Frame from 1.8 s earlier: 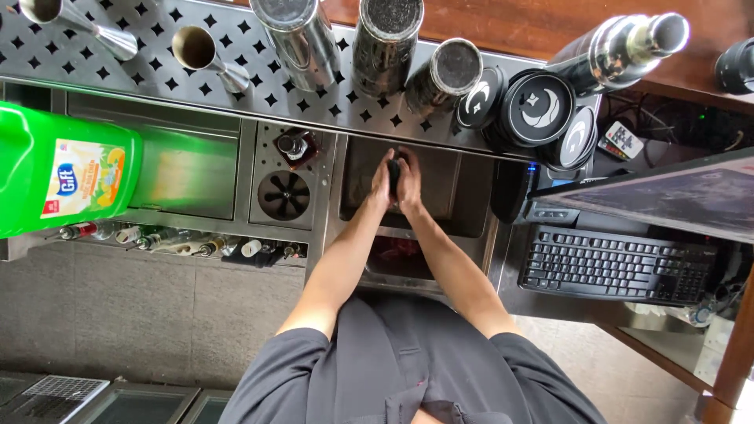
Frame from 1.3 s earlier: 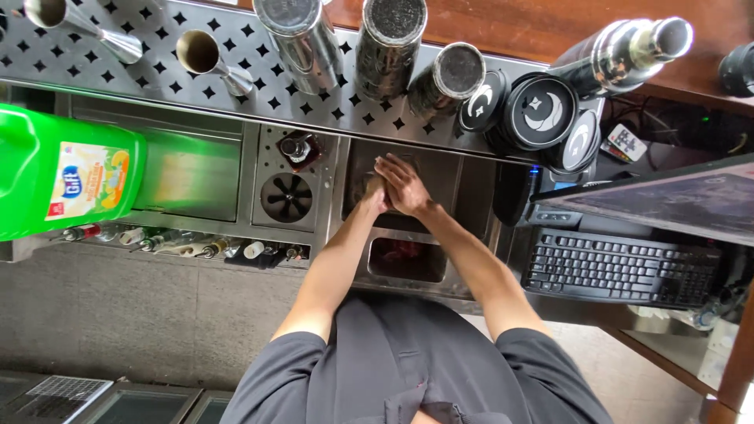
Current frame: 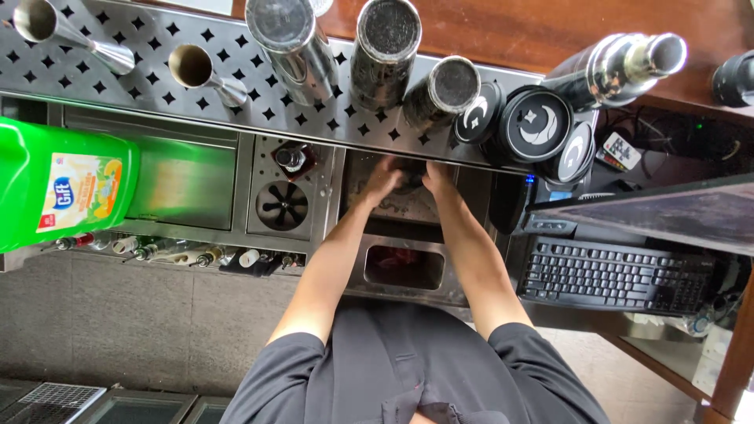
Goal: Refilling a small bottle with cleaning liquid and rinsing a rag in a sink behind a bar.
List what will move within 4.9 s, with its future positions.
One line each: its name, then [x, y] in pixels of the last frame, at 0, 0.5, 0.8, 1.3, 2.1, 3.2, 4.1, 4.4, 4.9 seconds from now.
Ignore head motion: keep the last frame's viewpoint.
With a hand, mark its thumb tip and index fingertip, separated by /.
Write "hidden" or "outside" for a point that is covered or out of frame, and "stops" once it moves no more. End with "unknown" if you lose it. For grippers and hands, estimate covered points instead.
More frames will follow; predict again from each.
dark rag: [411, 173] [413, 173] [415, 172] [408, 166] [417, 180] [394, 190] hidden hidden [410, 181]
left hand: [401, 173]/[403, 153] [419, 163]/[410, 149] [412, 159]/[411, 156] [378, 154]/[380, 149] [396, 152]/[406, 155] [390, 168]/[398, 169] [412, 148]/[413, 140] [427, 162]/[428, 153] [407, 148]/[405, 145]
right hand: [419, 143]/[413, 141] [419, 150]/[420, 150] [422, 149]/[423, 153] [450, 142]/[447, 144] [439, 154]/[434, 146] [389, 186]/[384, 168] [421, 167]/[434, 155] [416, 162]/[417, 155] [424, 158]/[427, 152]

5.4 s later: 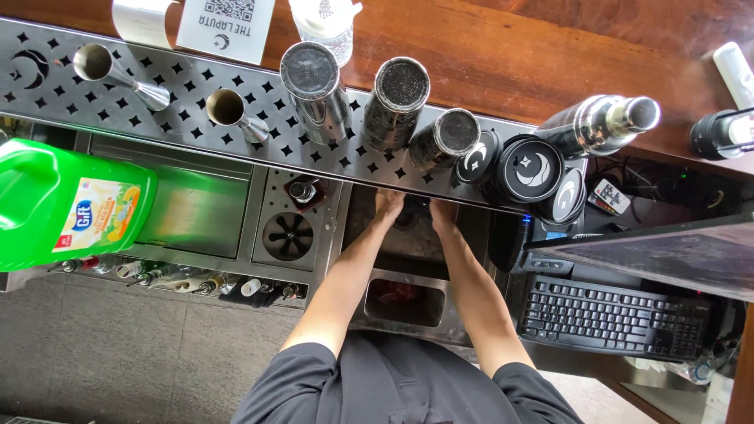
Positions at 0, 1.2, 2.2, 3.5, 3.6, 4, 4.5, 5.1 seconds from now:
left hand: [403, 183]/[401, 190] [384, 200]/[372, 187] [398, 193]/[410, 208] [400, 197]/[406, 200] [398, 199]/[406, 202] [401, 200]/[401, 193] [397, 188]/[394, 183] [410, 201]/[403, 187]
right hand: [443, 190]/[445, 190] [431, 182]/[430, 180] [423, 188]/[419, 186] [395, 203]/[398, 202] [401, 194]/[403, 203] [421, 192]/[412, 197] [407, 210]/[419, 192] [424, 190]/[423, 195]

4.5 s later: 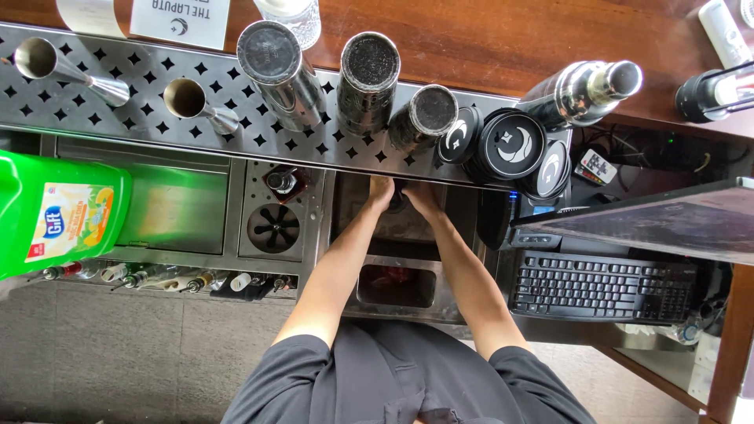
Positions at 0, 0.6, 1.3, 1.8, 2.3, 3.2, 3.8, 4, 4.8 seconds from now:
dark rag: [399, 190] [403, 190] [397, 190] [395, 188] [401, 184] [390, 169] [375, 176] [385, 177] [392, 178]
left hand: [390, 166]/[386, 162] [404, 178]/[396, 164] [395, 168]/[387, 158] [383, 163]/[384, 163] [396, 167]/[394, 161] [378, 148]/[381, 150] [383, 155]/[399, 157] [384, 162]/[400, 161] [377, 164]/[380, 178]
right hand: [402, 188]/[412, 169] [418, 166]/[417, 172] [410, 173]/[411, 168] [419, 167]/[414, 168] [409, 161]/[408, 157] [404, 154]/[394, 150] [377, 169]/[387, 154] [382, 173]/[390, 159] [403, 158]/[396, 165]

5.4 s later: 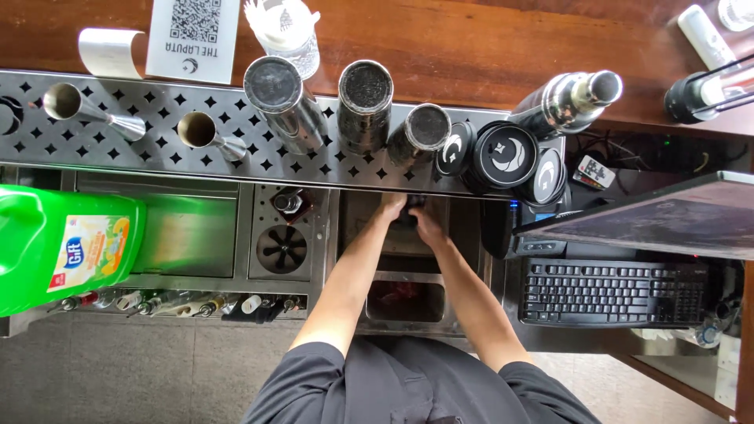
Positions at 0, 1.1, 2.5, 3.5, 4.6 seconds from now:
dark rag: [409, 208] [401, 203] [396, 202] [391, 220] hidden
left hand: [416, 166]/[416, 163] [396, 208]/[386, 185] [382, 191]/[374, 179] [384, 190]/[387, 205] [407, 217]/[408, 217]
right hand: [412, 206]/[419, 190] [422, 180]/[410, 183] [390, 213]/[406, 190] [380, 231]/[380, 238] [402, 208]/[399, 214]

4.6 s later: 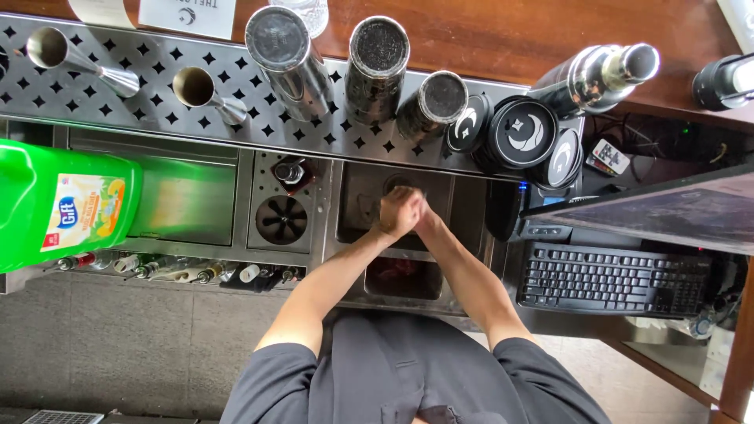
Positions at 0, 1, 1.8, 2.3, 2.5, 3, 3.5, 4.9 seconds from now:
left hand: [415, 200]/[417, 199] [398, 168]/[393, 169] [403, 159]/[404, 154] [407, 178]/[408, 175] [407, 182]/[404, 174] [397, 168]/[389, 163] [402, 173]/[398, 162] [395, 167]/[400, 183]
right hand: [409, 189]/[406, 195] [415, 173]/[409, 170] [411, 184]/[418, 168] [430, 157]/[426, 153] [433, 158]/[431, 153] [423, 165]/[419, 162] [411, 181]/[408, 171] [415, 164]/[408, 163]

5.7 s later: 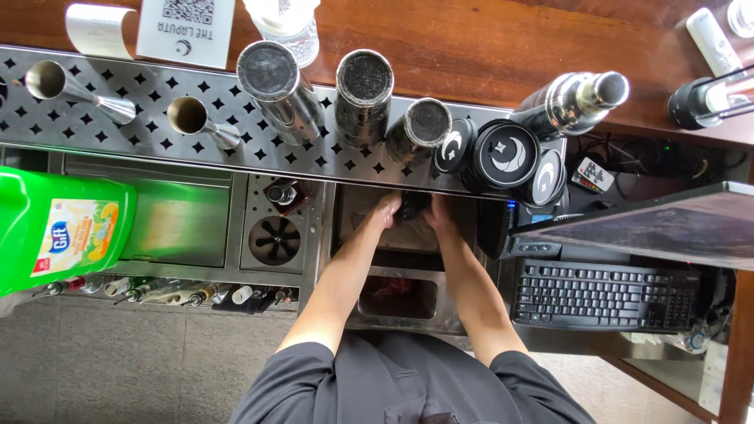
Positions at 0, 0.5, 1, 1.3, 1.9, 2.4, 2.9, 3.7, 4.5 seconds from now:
dark rag: [411, 206] [403, 208] [394, 216] [382, 205] [390, 210] [384, 220] [388, 202] [379, 221] hidden
left hand: [408, 187]/[415, 201] [398, 188]/[401, 191] [387, 197]/[386, 196] [368, 189]/[378, 188] [372, 194]/[376, 189] [372, 195]/[383, 198] [379, 199]/[373, 194] [406, 247]/[409, 249] [413, 259]/[414, 255]
right hand: [435, 185]/[431, 189] [409, 181]/[408, 174] [420, 175]/[429, 177] [392, 221]/[396, 196] [407, 185]/[400, 198] [381, 212]/[381, 208] [410, 190]/[399, 201] [365, 204]/[378, 213] [359, 218]/[373, 226]

